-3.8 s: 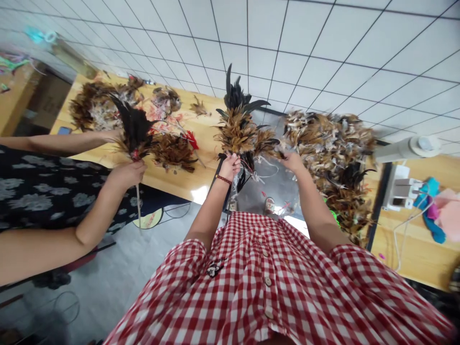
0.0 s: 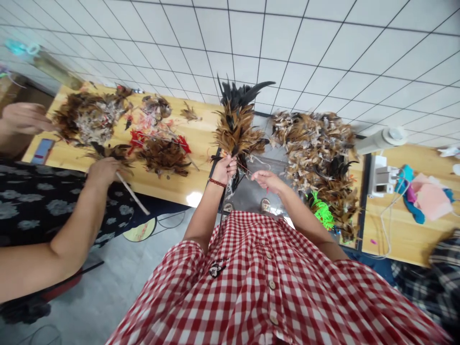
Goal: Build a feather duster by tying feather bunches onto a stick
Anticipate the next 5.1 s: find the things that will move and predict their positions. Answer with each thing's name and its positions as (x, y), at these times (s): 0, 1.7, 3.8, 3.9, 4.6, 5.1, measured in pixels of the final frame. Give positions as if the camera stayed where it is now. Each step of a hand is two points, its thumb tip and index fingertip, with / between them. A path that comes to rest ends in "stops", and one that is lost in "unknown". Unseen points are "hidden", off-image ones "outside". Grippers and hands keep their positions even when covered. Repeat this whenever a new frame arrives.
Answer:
feather duster on a stick: (236, 125) (248, 117) (279, 135) (276, 133) (223, 127) (218, 124)
thin red binding string: (244, 171) (247, 156) hidden (261, 175) hidden hidden
left hand: (232, 154)/(233, 159) (249, 150)/(242, 155) (263, 170)/(252, 173) (264, 168)/(253, 172) (227, 155)/(221, 166) (224, 151)/(222, 160)
right hand: (253, 174)/(255, 178) (247, 155)/(249, 157) (274, 190)/(273, 185) (257, 179)/(258, 180) (258, 153)/(253, 153) (272, 145)/(269, 146)

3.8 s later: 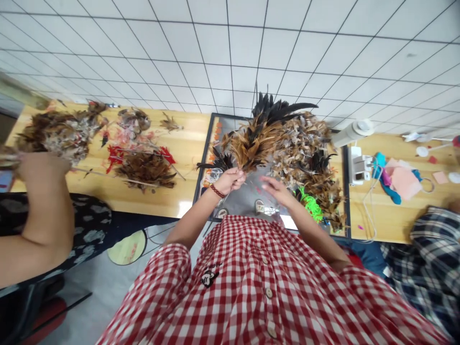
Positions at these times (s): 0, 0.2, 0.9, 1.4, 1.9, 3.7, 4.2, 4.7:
feather duster on a stick: (259, 137) (255, 135) (204, 135) (199, 132) (236, 122) (275, 203) (282, 196) (280, 165)
left hand: (247, 172)/(238, 177) (248, 170)/(239, 176) (212, 162)/(207, 173) (209, 158)/(208, 167) (233, 151)/(237, 162) (240, 201)/(247, 197) (240, 202)/(239, 199) (237, 192)/(228, 189)
right hand: (261, 190)/(261, 186) (244, 182)/(245, 182) (244, 156)/(240, 156) (256, 147)/(253, 148) (241, 155)/(237, 156) unknown

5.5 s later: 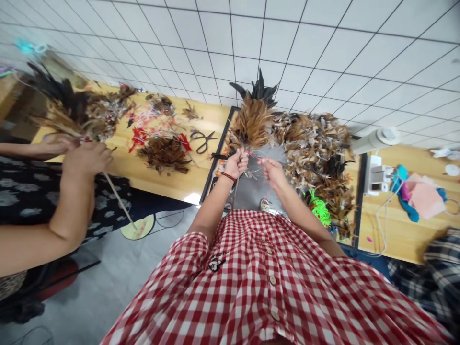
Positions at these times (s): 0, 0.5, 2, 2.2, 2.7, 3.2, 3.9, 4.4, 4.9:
feather duster on a stick: (253, 117) (231, 119) (251, 108) (251, 107) (262, 114) (259, 103) (283, 177) (276, 176) (280, 120)
thin red binding string: (254, 158) (243, 163) (252, 144) (253, 144) (254, 148) (254, 151) (261, 154) stops
left hand: (241, 146)/(244, 155) (232, 149)/(232, 154) (252, 141)/(247, 146) (250, 142)/(247, 146) (252, 140)/(251, 150) (248, 139)/(245, 142) (251, 167)/(260, 165) (240, 169)/(235, 166) (259, 151)/(250, 156)

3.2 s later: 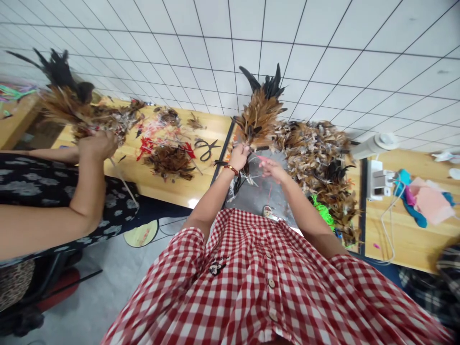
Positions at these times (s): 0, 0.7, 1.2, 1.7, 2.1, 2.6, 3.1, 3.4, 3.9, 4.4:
feather duster on a stick: (259, 113) (284, 182) (277, 181) (280, 127) (237, 124) (214, 122) (226, 125) (243, 127) (253, 123) (257, 118)
thin red binding string: (255, 157) (262, 160) (262, 161) (261, 161) (248, 170) (249, 172) (240, 166) (243, 164) (248, 161) (253, 158)
small brown feather bunch: hidden hidden hidden hidden hidden (254, 139) (249, 141) (244, 143) (253, 144) hidden
left hand: (249, 146)/(247, 149) (253, 173)/(261, 171) (242, 175)/(238, 172) (260, 157)/(252, 162) (233, 153)/(236, 156) (218, 150)/(222, 153) (229, 152)/(230, 156) (240, 152)/(240, 156) (251, 150)/(246, 158) (244, 147)/(244, 152)
right hand: (259, 162)/(259, 167) (263, 156)/(268, 159) (294, 216)/(298, 214) (261, 171)/(261, 164) (260, 177)/(260, 184) (273, 171)/(275, 174) unknown

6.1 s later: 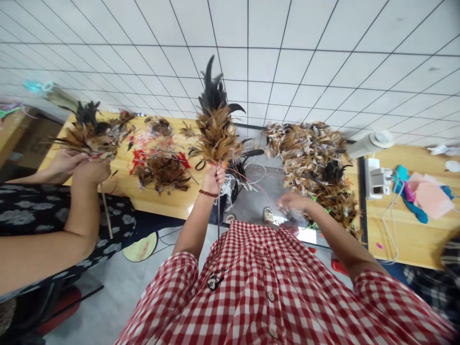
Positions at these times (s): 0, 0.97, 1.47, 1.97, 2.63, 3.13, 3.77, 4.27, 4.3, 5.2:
feather duster on a stick: (216, 129) (228, 126) (248, 125) (254, 121) (277, 185) (274, 168) (234, 128) (241, 132) (242, 132) (245, 134)
thin red binding string: (252, 184) hidden hidden (250, 165) (253, 170) (278, 207) (257, 192) (253, 184) (253, 184) (251, 180)
large handful of brown feathers: (344, 207) (344, 207) (344, 207) (344, 207) (344, 207) (344, 207) (344, 207) (341, 198) (340, 197) (310, 160)
left hand: (218, 161)/(220, 165) (232, 157)/(235, 161) (250, 154)/(247, 164) (247, 155)/(240, 159) (244, 183)/(253, 177) (234, 185)/(227, 184) (229, 155)/(230, 163) (237, 161)/(238, 168) (238, 161)/(238, 169) (240, 163)/(242, 171)

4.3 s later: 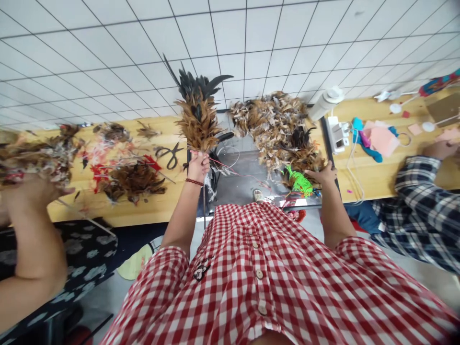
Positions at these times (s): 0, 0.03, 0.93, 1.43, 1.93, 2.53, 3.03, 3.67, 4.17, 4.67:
feather duster on a stick: (198, 117) (199, 117) (203, 119) (193, 119) (202, 118) (194, 122) (186, 121) (182, 124) (186, 121) (218, 116)
large handful of brown feathers: (310, 161) (309, 160) (273, 131) (236, 157) (236, 157) (236, 157) (236, 157) (236, 157) (236, 157) hidden
brown feather bunch with green tie: hidden hidden hidden hidden hidden hidden (309, 140) (279, 158) (273, 170) (242, 155)
left hand: (204, 148)/(207, 156) (205, 149)/(208, 156) (208, 151)/(212, 157) (201, 152)/(206, 157) (208, 148)/(211, 156) (202, 149)/(205, 158) (197, 149)/(200, 158) (195, 150)/(199, 159) (198, 150)/(202, 157) (222, 147)/(222, 155)
right hand: (305, 172)/(329, 162) (303, 170)/(329, 161) (285, 140)/(279, 139) (307, 169)/(313, 165) (327, 178)/(326, 176) (286, 163)/(286, 161) (304, 151)/(306, 153) (278, 161)/(278, 158) (270, 172)/(269, 169) (243, 157)/(244, 154)

